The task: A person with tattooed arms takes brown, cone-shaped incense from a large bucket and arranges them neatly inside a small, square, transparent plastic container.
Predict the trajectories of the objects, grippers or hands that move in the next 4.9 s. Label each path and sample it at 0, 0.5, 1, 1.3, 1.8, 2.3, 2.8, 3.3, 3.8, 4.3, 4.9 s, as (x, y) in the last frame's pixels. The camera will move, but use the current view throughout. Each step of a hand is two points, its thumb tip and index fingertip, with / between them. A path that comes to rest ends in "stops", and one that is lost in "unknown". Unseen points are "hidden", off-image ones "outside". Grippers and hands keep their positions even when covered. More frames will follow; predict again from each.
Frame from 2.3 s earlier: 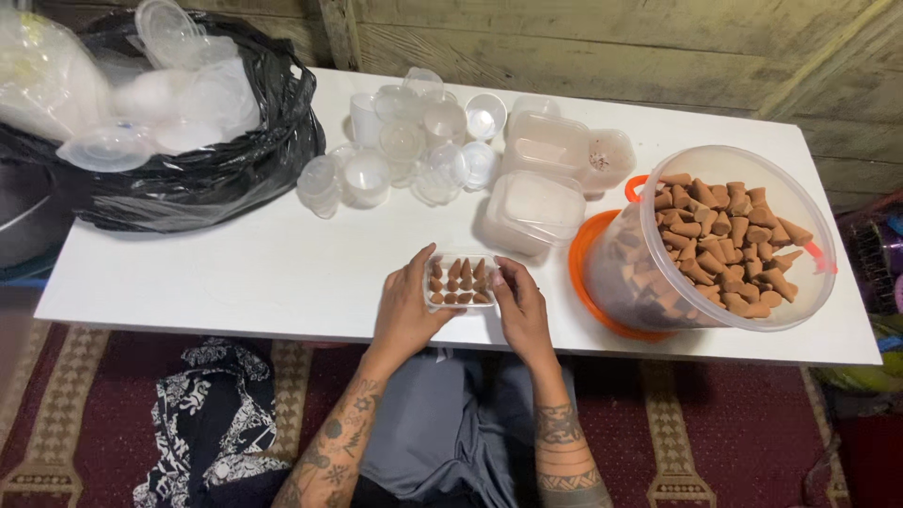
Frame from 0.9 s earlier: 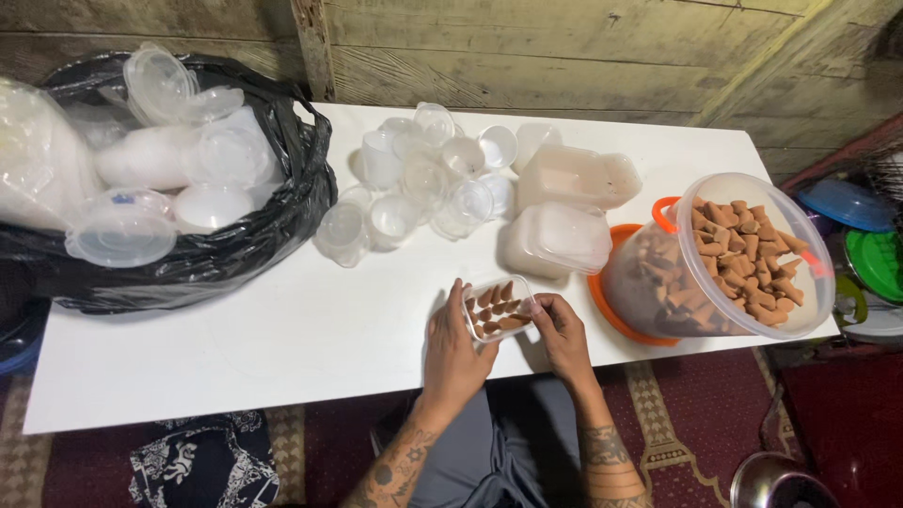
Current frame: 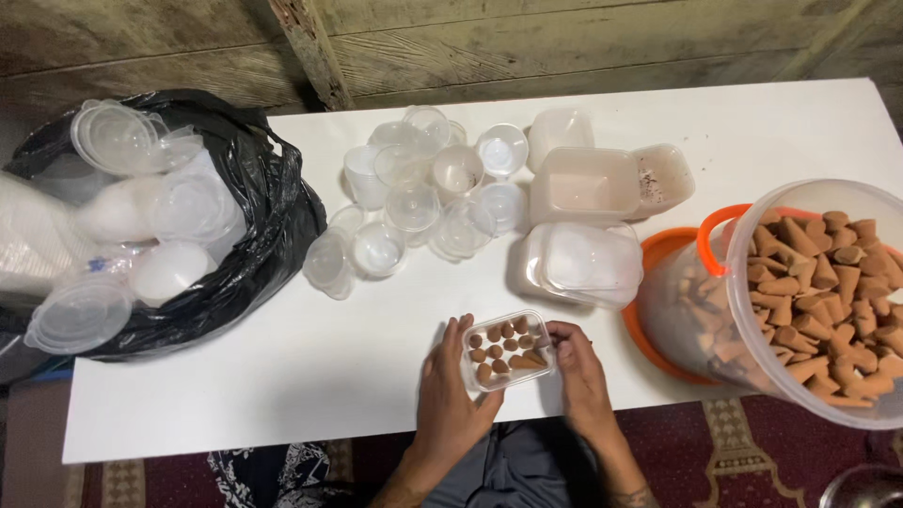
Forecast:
small clear rectangular plastic container: (508, 350) (522, 348) (518, 355) (512, 354) (511, 355) (508, 337) (510, 335) (515, 335) (556, 366) stops
left hand: (499, 380)/(456, 320) (497, 380)/(452, 315) (512, 378)/(457, 316) (513, 379)/(454, 316) (520, 392)/(458, 317) (514, 374)/(472, 294) (512, 370)/(473, 299) (510, 366)/(470, 295) (643, 339)/(642, 328) (779, 246)/(787, 241) (790, 250)/(807, 235)
right hand: (564, 343)/(544, 330) (564, 355)/(549, 320) (558, 361)/(547, 326) (551, 356)/(544, 323) (550, 350)/(545, 322) (534, 340)/(540, 314) (543, 337)/(541, 316) (544, 337)/(546, 315) (694, 454)/(690, 420) outside outside

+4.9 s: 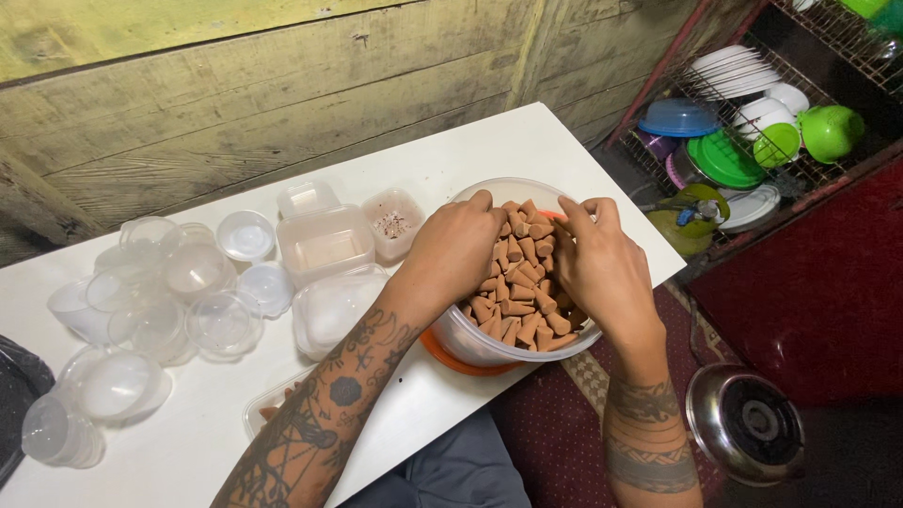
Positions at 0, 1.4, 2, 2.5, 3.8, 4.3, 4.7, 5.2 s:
brown incense cone: hidden hidden hidden hidden (542, 285) (290, 423) (281, 419) (264, 409)
left hand: (481, 241)/(491, 226) (485, 240)/(502, 219) (501, 249)/(506, 234) (501, 255)/(502, 248) (366, 290)/(367, 281) (240, 403)/(237, 394) (278, 434)/(271, 409) (272, 421)/(264, 394)
right hand: (564, 241)/(563, 204) (565, 236)/(562, 208) (541, 291)/(531, 263) (537, 284)/(530, 269) (547, 286)/(548, 266) (299, 428)/(305, 408) (294, 417)/(299, 394) (301, 418)/(302, 389)

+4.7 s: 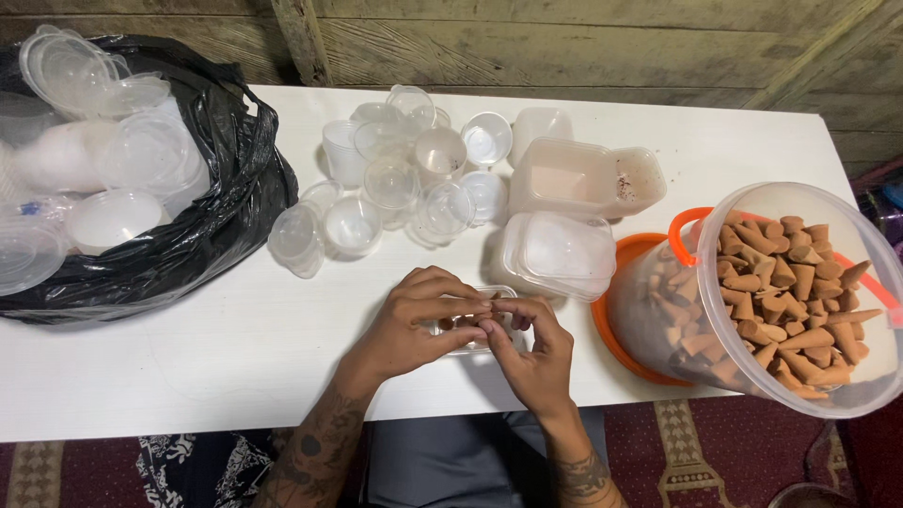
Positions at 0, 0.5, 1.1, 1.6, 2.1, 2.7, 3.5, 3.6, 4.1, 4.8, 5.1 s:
brown incense cone: (483, 319) (472, 303) (458, 299) (449, 305) hidden hidden hidden hidden hidden hidden hidden
brown incense cone: hidden hidden hidden hidden hidden hidden hidden hidden hidden (795, 307) (841, 336)
left hand: (483, 331)/(490, 308) (473, 316)/(478, 291) (459, 314)/(467, 293) (458, 313)/(469, 287) (467, 302)/(454, 327) (483, 339)/(480, 300) (477, 340)/(489, 293) (476, 325)/(486, 281) (606, 340)/(603, 302) (798, 316)/(829, 290) (731, 370)/(733, 328)
right hand: (485, 322)/(498, 305) (496, 326)/(505, 302) (524, 330)/(535, 314) (519, 323)/(522, 312) (512, 322)/(513, 310) (505, 323)/(508, 310) (505, 325)/(510, 309) (512, 330)/(519, 313) (814, 430)/(837, 419) (795, 320)/(809, 330) (840, 353)/(863, 360)

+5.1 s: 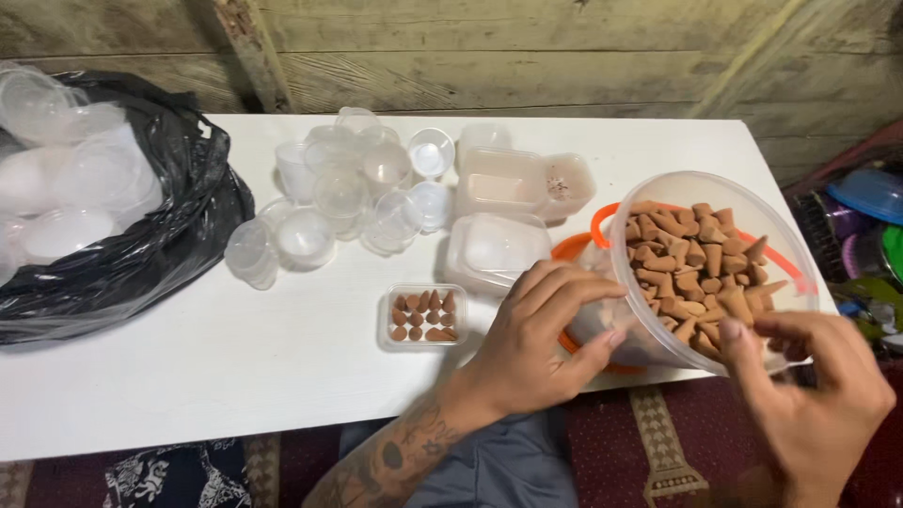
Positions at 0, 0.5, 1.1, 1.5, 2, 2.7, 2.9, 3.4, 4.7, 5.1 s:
small clear rectangular plastic container: (423, 317) (423, 317) (427, 316) (420, 344) (428, 347) (423, 349) (424, 346) stops
brown incense cone: (735, 303) (430, 371) (396, 317) (384, 344) (424, 322) (428, 323) (425, 323) (426, 326) hidden hidden
left hand: (622, 332)/(621, 294) (432, 374)/(435, 360) (390, 329)/(390, 307) (378, 351)/(374, 332) (421, 332)/(424, 314) (426, 330)/(427, 325) (424, 339)/(427, 324) (431, 371)/(421, 339) (433, 396)/(425, 337) (416, 396)/(427, 338)
right hand: (734, 319)/(755, 323) (435, 378)/(439, 371) (451, 348)/(460, 314) (446, 356)/(447, 320) (446, 350)/(439, 320) (442, 353)/(439, 321) (441, 355)/(436, 322) (441, 361)/(437, 324) (425, 375)/(438, 318) (427, 373)/(439, 317)

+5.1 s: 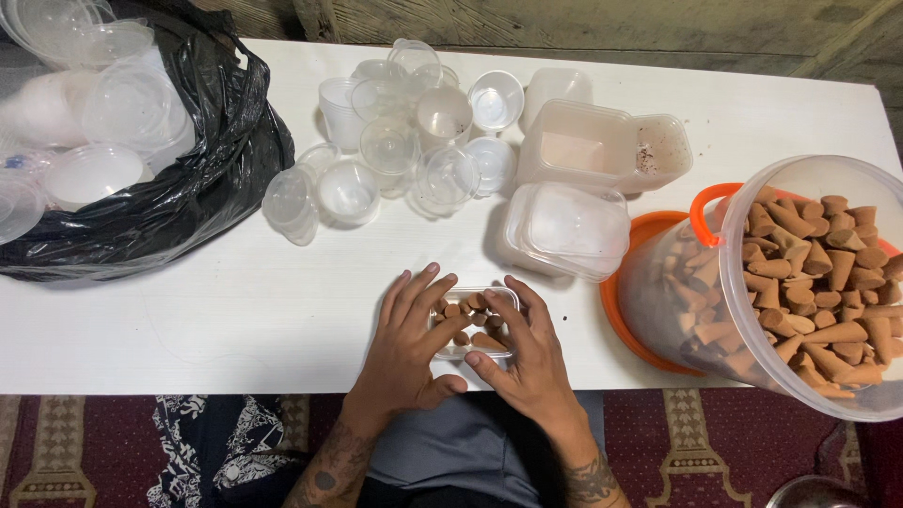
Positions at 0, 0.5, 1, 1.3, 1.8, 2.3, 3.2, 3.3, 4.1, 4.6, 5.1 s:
brown incense cone: hidden hidden hidden hidden hidden hidden hidden hidden (515, 328) (500, 302) (503, 297)
left hand: (464, 389)/(474, 318) (458, 375)/(457, 312) (457, 376)/(458, 314) (458, 374)/(459, 314) (462, 377)/(461, 312) (825, 414)/(821, 364) (886, 257)/outside outside (396, 324)/(432, 294) (474, 381)/(489, 297) (478, 375)/(488, 296)
right hand: (470, 354)/(488, 295) (474, 350)/(496, 290) (474, 349)/(486, 295) (481, 347)/(502, 286) (497, 355)/(520, 294) (901, 449)/outside (802, 317)/(821, 300) (797, 305)/(822, 277) (514, 336)/(526, 336) (508, 309)/(515, 310) (500, 307)/(507, 305)

